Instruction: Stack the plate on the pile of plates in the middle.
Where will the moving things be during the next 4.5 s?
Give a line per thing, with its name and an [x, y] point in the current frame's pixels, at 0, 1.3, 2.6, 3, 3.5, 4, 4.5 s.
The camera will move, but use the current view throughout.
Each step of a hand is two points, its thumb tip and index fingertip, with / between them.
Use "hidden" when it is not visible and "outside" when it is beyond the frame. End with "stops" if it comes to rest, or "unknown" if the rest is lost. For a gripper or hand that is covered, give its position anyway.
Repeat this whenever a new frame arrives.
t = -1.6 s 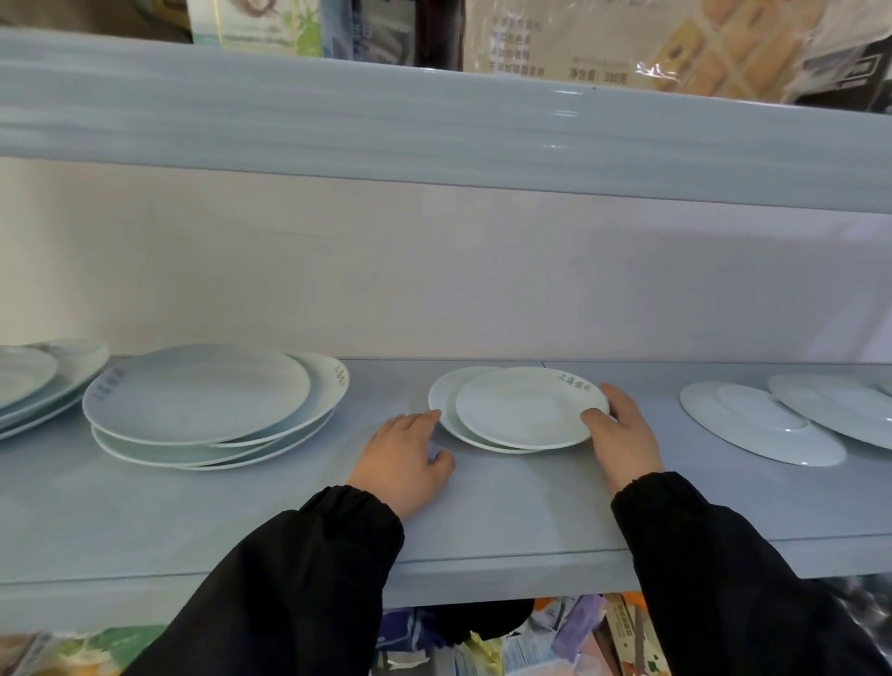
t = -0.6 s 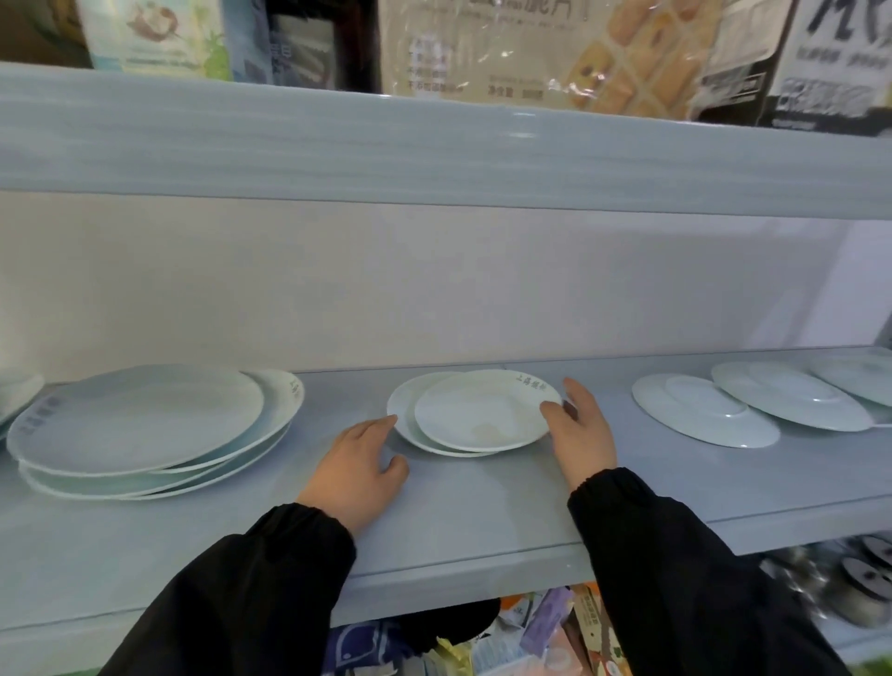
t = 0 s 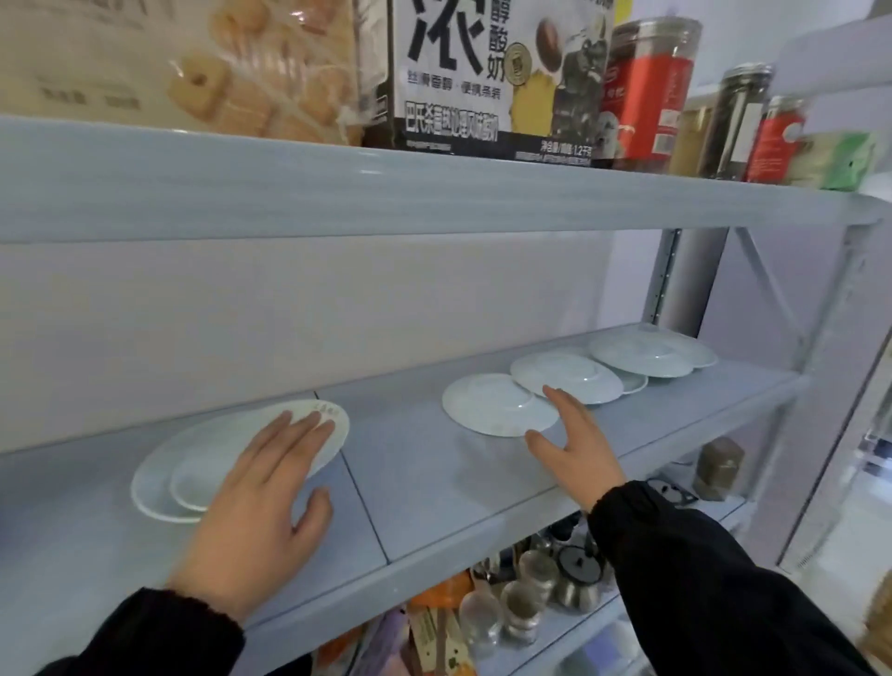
small white plate with rim lettering: [566, 375] [529, 313] [203, 456] stops
left hand: [321, 486]/[326, 429] [504, 319]/[498, 309] [137, 485]/[131, 474] [135, 478]/[112, 449] [135, 477]/[105, 447] outside outside
right hand: [528, 431]/[544, 386] [615, 417]/[606, 361] [366, 503]/[366, 431] [362, 509]/[362, 437] [347, 513]/[354, 436] [147, 579]/[135, 487] [125, 593]/[105, 506]

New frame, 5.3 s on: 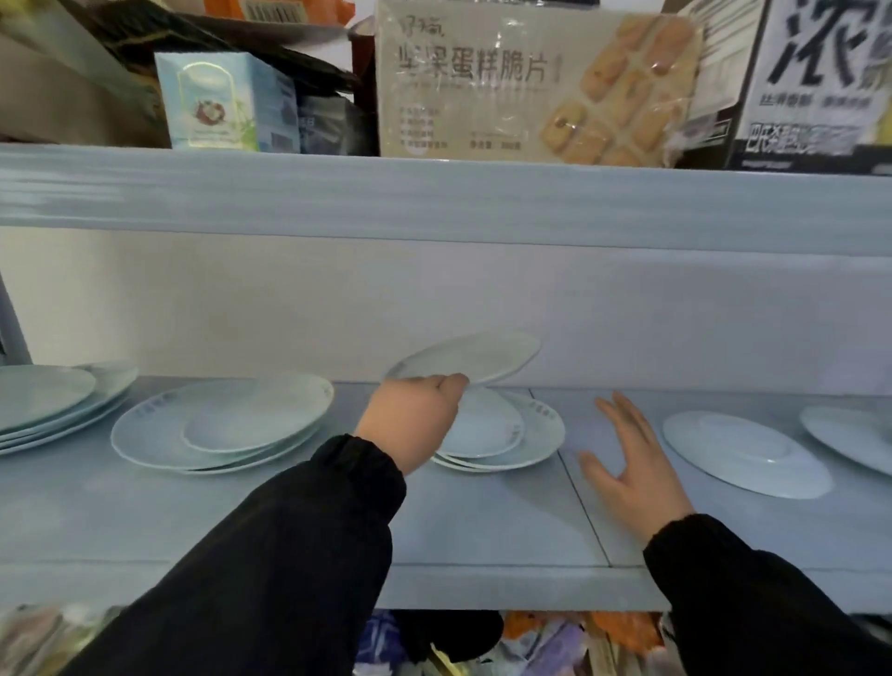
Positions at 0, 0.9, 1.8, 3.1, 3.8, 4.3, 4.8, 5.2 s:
small white plate with rim lettering: [464, 360] [499, 406] stops
small white plate with rim lettering: [746, 452] [746, 452] [746, 452] [841, 429] [725, 441] stops
small white plate with rim lettering: [853, 438] [853, 438] [853, 438] [853, 438] [853, 438] [853, 438] [885, 451] [874, 435]
left hand: [404, 435]/[434, 407] [518, 466]/[522, 445] [651, 480]/[662, 441] [820, 458]/[828, 419] [681, 445]/[661, 412] [659, 436]/[653, 411] [658, 439]/[664, 422] [658, 439]/[667, 423]
right hand: [580, 452]/[595, 401] [593, 458]/[609, 408] [750, 453]/[768, 391] outside outside outside/[889, 456] outside/[875, 466] outside

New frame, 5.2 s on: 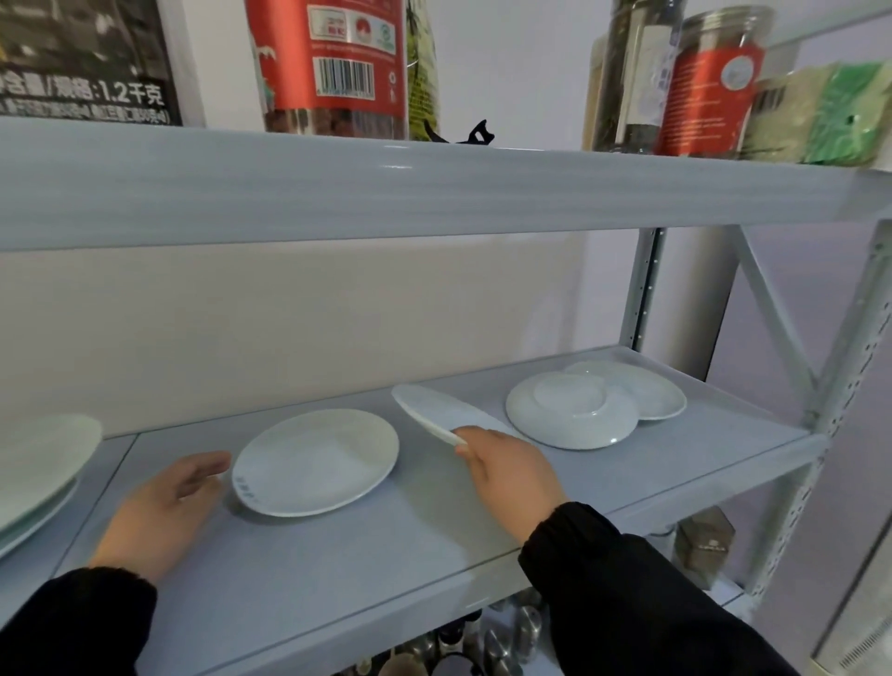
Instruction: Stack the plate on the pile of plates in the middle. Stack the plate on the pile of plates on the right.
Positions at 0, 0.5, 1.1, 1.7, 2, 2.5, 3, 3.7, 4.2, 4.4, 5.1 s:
small white plate with rim lettering: [457, 420] [380, 406] [341, 443] [330, 444] [345, 443] stops
small white plate with rim lettering: [570, 408] [570, 408] [570, 408] [570, 408] [570, 408] [570, 408] [570, 408] [572, 401] [567, 391] [560, 374] [395, 382]
left hand: [216, 487]/[231, 462] [211, 481]/[227, 457] [203, 484]/[221, 454] [228, 475]/[230, 443] [256, 487]/[252, 431] [509, 460]/[497, 416] [610, 430]/[573, 378] [632, 438]/[585, 412] [571, 430]/[564, 385] [542, 415]/[548, 367] [361, 402]/[340, 370]
right hand: [463, 442]/[454, 437] [408, 448]/[381, 438] [387, 482]/[373, 477] [385, 481]/[383, 422] [430, 473]/[431, 406] [557, 434]/[544, 388] [615, 409]/[599, 366] [623, 404]/[606, 365] [636, 388]/[631, 345] [636, 389]/[632, 345] [495, 441]/[479, 397]

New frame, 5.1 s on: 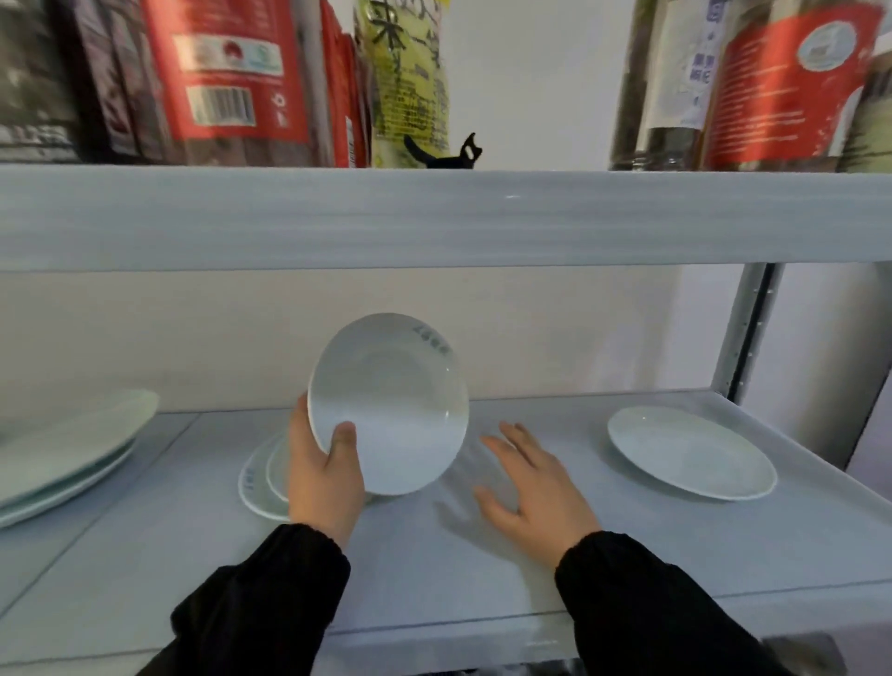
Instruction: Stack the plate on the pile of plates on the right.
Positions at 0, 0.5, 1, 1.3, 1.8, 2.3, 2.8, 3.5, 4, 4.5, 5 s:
small white plate with rim lettering: [387, 404] [294, 436] [299, 452] stops
small white plate with rim lettering: [691, 452] [691, 452] [691, 452] [691, 452] [691, 452] [691, 452] [691, 452] [691, 452] [688, 448] [562, 433] [404, 415]
left hand: [344, 422]/[326, 386] [240, 448]/[210, 398] [236, 465]/[238, 414] [239, 460]/[238, 414] [244, 448]/[242, 409] [285, 467]/[303, 431] [418, 523]/[438, 483] [591, 500]/[580, 457] [585, 488]/[570, 448] [464, 494]/[460, 459] [249, 473]/[249, 432]
right hand: [482, 488]/[483, 432] [393, 491]/[405, 437] [413, 483]/[430, 435] [414, 494]/[431, 446] [419, 492]/[427, 458] [448, 478]/[450, 452] [539, 469]/[537, 446] [668, 474]/[669, 441] [665, 472]/[648, 454] [550, 464]/[535, 445] [392, 474]/[379, 453]

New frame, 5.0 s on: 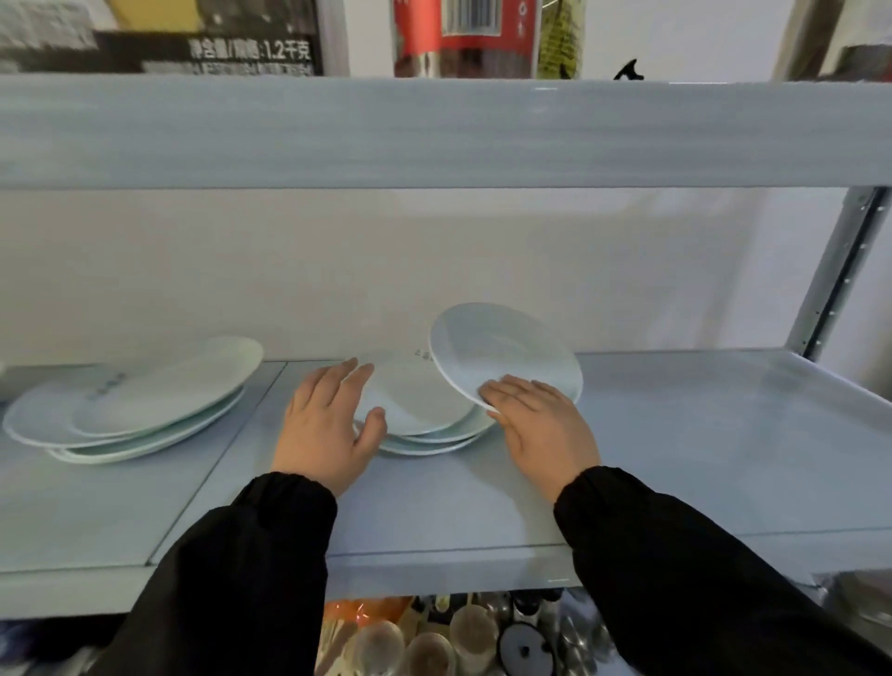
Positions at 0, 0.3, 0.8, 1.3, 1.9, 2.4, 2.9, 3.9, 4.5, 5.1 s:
small white plate with rim lettering: [160, 435] [160, 435] [160, 435] [160, 435] [160, 435] [160, 435] [160, 435] [160, 435] [140, 423] [140, 426]
small white plate with rim lettering: [77, 407] [77, 407] [77, 407] [77, 407] [77, 407] [77, 407] [77, 407] [77, 407] [124, 412] [129, 417]
small white plate with rim lettering: [167, 386] [167, 386] [167, 386] [167, 386] [167, 386] [167, 386] [167, 386] [167, 386] [155, 400] [151, 403]
small white plate with rim lettering: [505, 361] [480, 382] stops
left hand: [374, 408]/[364, 372] [316, 408]/[303, 372] [329, 414]/[322, 378] [325, 429]/[316, 391] [148, 538]/[100, 474] outside outside [19, 388]/[36, 369] [59, 410]/[81, 383] [55, 408]/[84, 383]
right hand: [505, 413]/[486, 395] [499, 438]/[456, 412] [471, 440]/[458, 410] [457, 452]/[445, 404] [284, 513]/[256, 429] [141, 497]/[137, 423] [188, 418]/[221, 362] [208, 378]/[233, 346] [188, 402]/[228, 369] [180, 402]/[217, 372]

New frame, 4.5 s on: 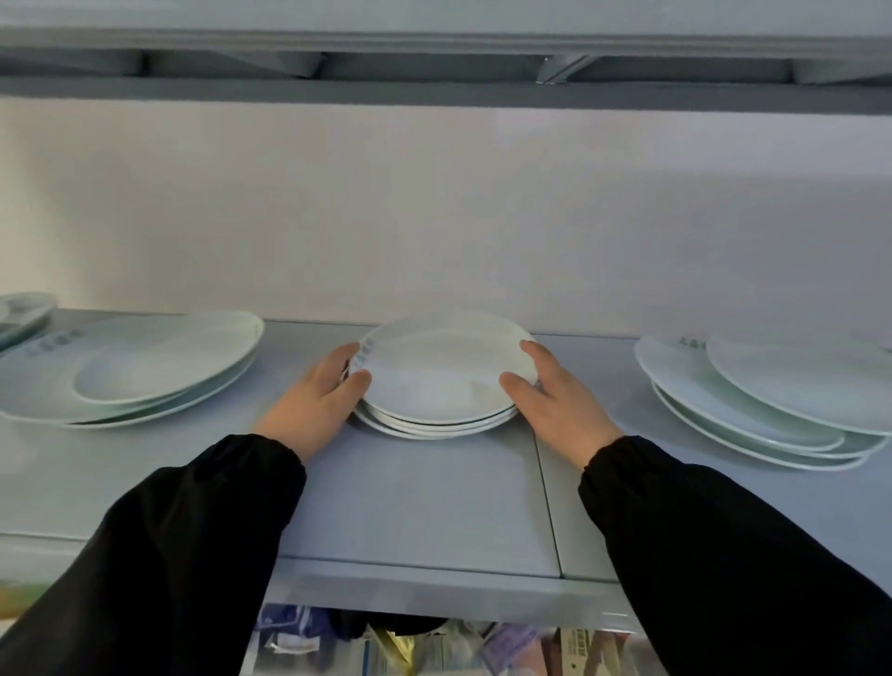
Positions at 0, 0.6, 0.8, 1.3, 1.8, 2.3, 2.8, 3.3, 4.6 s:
left hand: [366, 372]/[362, 342] [361, 370]/[368, 342] [365, 373]/[353, 335] [364, 374]/[361, 356] [362, 374]/[371, 344] [363, 372]/[363, 340] [364, 372]/[358, 341] [364, 367]/[352, 338] [669, 360]/[648, 336]
right hand: [505, 375]/[521, 339] [502, 375]/[516, 342] [508, 380]/[520, 344] [521, 387]/[528, 349] [519, 390]/[520, 359] [519, 389]/[516, 359] [604, 392]/[598, 365] [580, 409]/[570, 377] outside

